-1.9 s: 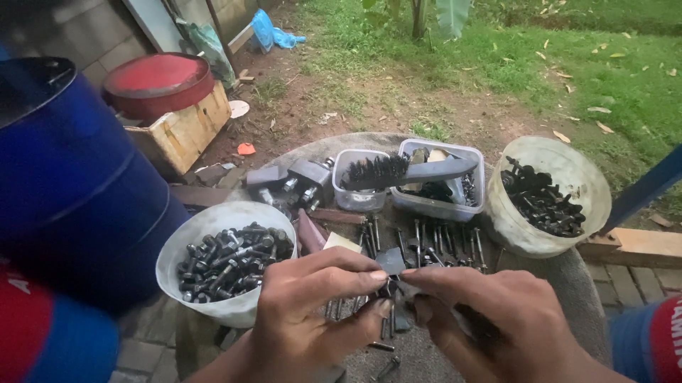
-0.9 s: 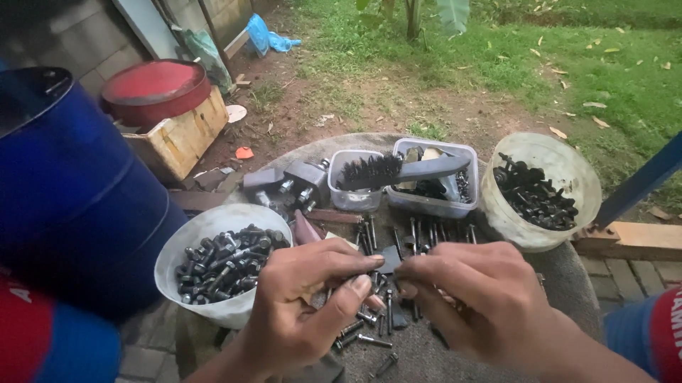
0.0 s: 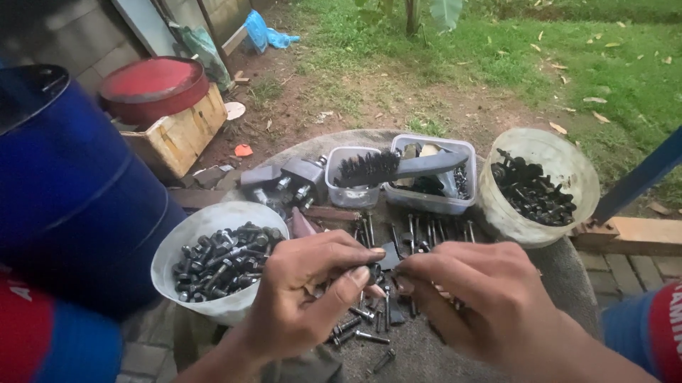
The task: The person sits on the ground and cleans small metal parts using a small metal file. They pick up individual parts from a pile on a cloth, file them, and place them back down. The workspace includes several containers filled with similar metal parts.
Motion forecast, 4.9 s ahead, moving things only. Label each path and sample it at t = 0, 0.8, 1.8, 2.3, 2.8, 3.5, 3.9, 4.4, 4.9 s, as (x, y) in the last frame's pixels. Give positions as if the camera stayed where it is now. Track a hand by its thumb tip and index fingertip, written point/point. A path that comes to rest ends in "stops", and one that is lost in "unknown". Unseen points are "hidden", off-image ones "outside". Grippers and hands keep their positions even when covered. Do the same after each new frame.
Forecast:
small steel flange bolt: (373, 272) (373, 265) (371, 260) (365, 265) (357, 261) hidden hidden (357, 246) (363, 249)
small folded piece of gray sandpaper: (391, 274) (389, 263) (386, 263) (385, 266) (380, 274) (372, 267) (375, 266) (382, 252) (386, 253)
left hand: (366, 274)/(385, 260) (367, 267)/(385, 258) (361, 261)/(384, 254) (359, 259)/(381, 258) (352, 254)/(346, 244) (346, 243)/(336, 239) (343, 243)/(333, 240) (349, 242)/(339, 236) (356, 247)/(346, 243)
right hand: (405, 282)/(401, 275) (402, 271)/(395, 269) (405, 270)/(400, 260) (406, 272)/(399, 265) (391, 283)/(387, 278) (380, 276)/(375, 277) (382, 280)/(378, 279) (378, 267)/(380, 261) (381, 270)/(379, 260)

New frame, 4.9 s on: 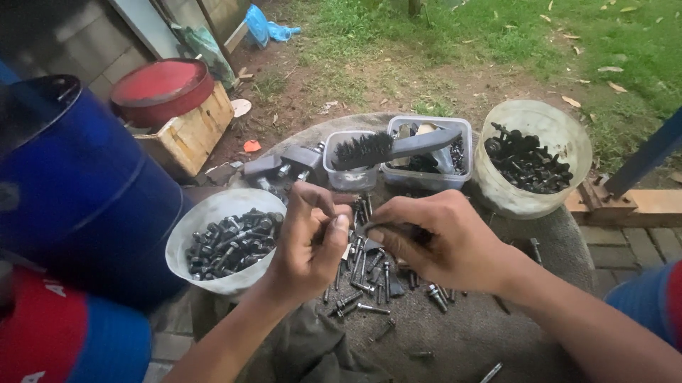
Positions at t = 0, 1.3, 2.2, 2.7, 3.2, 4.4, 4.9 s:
left hand: (345, 221)/(335, 218) (346, 222)/(331, 213) (350, 231)/(317, 216) (346, 230)/(310, 218) (346, 234)/(311, 219) (351, 232)/(317, 225) (351, 237)/(323, 233)
right hand: (369, 241)/(368, 233) (370, 233)/(384, 237) (376, 228)/(383, 226) (375, 231)/(376, 223) (376, 228)/(377, 225) (378, 230)/(381, 227) (381, 233)/(377, 230)

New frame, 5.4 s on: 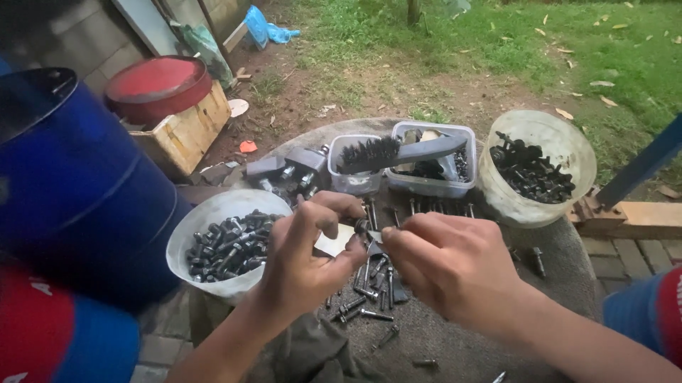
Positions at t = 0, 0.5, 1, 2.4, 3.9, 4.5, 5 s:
small steel flange bolt: (360, 227) (360, 231) (362, 231) (362, 232) (364, 231) (367, 241) (363, 252)
small folded piece of gray sandpaper: (377, 236) (376, 240) (378, 237) (379, 237) (379, 241) (382, 243) (378, 254)
left hand: (361, 241)/(331, 235) (366, 240)/(336, 246) (364, 240)/(329, 255) (360, 246)/(324, 246) (359, 248)/(346, 230) (360, 254)/(355, 247) (358, 256)/(333, 237)
right hand: (383, 248)/(384, 240) (383, 252)/(381, 240) (391, 245)/(388, 231) (385, 247)/(384, 230) (384, 255)/(384, 230) (389, 252)/(391, 233) (391, 260)/(393, 254)

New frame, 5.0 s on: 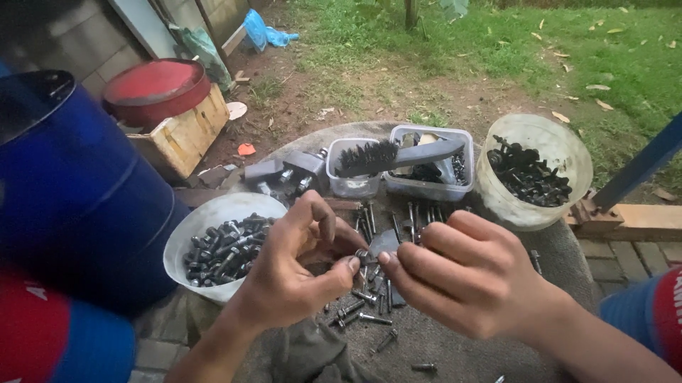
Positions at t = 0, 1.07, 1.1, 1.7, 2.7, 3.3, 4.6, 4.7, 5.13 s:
left hand: (356, 261)/(331, 241) (364, 260)/(334, 267) (365, 261)/(336, 268) (364, 256)/(331, 272) (359, 258)/(325, 251) (358, 262)/(323, 253) (357, 262)/(325, 260) (353, 263)/(324, 260) (358, 263)/(321, 265)
right hand: (389, 266)/(391, 260) (381, 275)/(380, 248) (383, 274)/(380, 249) (380, 277)/(376, 255) (386, 270)/(385, 251) (385, 274)/(384, 254) (387, 274)/(390, 262) (388, 279)/(388, 268) (388, 278)/(389, 261)

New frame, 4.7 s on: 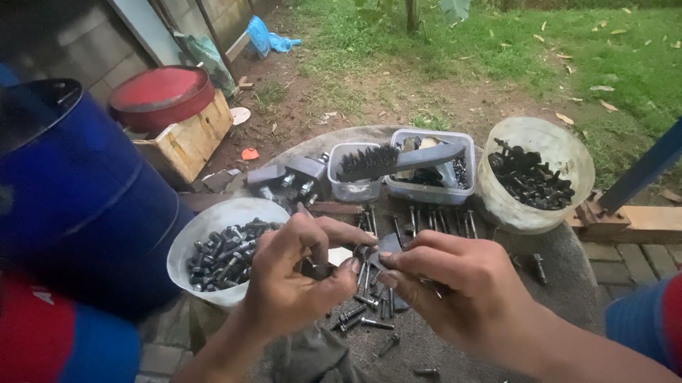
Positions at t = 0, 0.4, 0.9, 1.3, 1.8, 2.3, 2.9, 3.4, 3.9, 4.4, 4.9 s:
left hand: (352, 266)/(323, 263) (357, 266)/(320, 268) (359, 265)/(320, 269) (357, 266)/(330, 263) (358, 271)/(332, 278) (360, 267)/(334, 278) (357, 264)/(332, 263) (354, 262)/(318, 256) (355, 263)/(326, 257) (360, 270)/(343, 260) (361, 273)/(342, 263)
right hand: (386, 282)/(387, 271) (387, 281)/(387, 264) (387, 280)/(389, 268) (387, 279)/(383, 263) (387, 280)/(383, 260) (381, 280)/(386, 267) (382, 277)/(386, 258) (378, 277)/(380, 254) (383, 275)/(384, 256) (382, 276)/(386, 257) (390, 274)/(389, 260)

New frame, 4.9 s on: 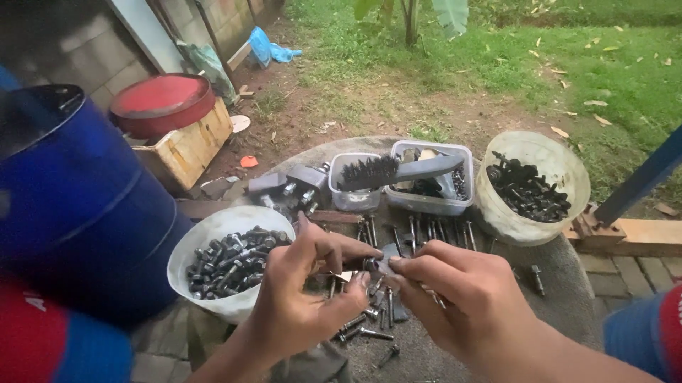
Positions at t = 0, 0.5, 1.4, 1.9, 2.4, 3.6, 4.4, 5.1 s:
small steel flange bolt: (370, 265) (369, 263) (370, 272) (376, 275) (361, 251) hidden hidden hidden
small folded piece of gray sandpaper: (387, 268) (387, 264) (390, 269) (395, 275) (393, 250) (427, 197) (415, 248) (383, 222)
small steel flange bolt: hidden hidden hidden hidden hidden (386, 249) (373, 280) (360, 235)
left hand: (364, 282)/(345, 272) (365, 281)/(338, 271) (362, 292)/(336, 283) (371, 294)/(339, 287) (357, 261)/(358, 225) (390, 255)/(393, 247) (368, 286)/(352, 276) (363, 244)/(362, 228)
right hand: (392, 284)/(391, 270) (402, 271)/(397, 263) (402, 277)/(400, 274) (394, 281)/(416, 305) (391, 265)/(393, 233) (427, 208)/(432, 201) (425, 255)/(399, 266) (399, 243)/(382, 217)

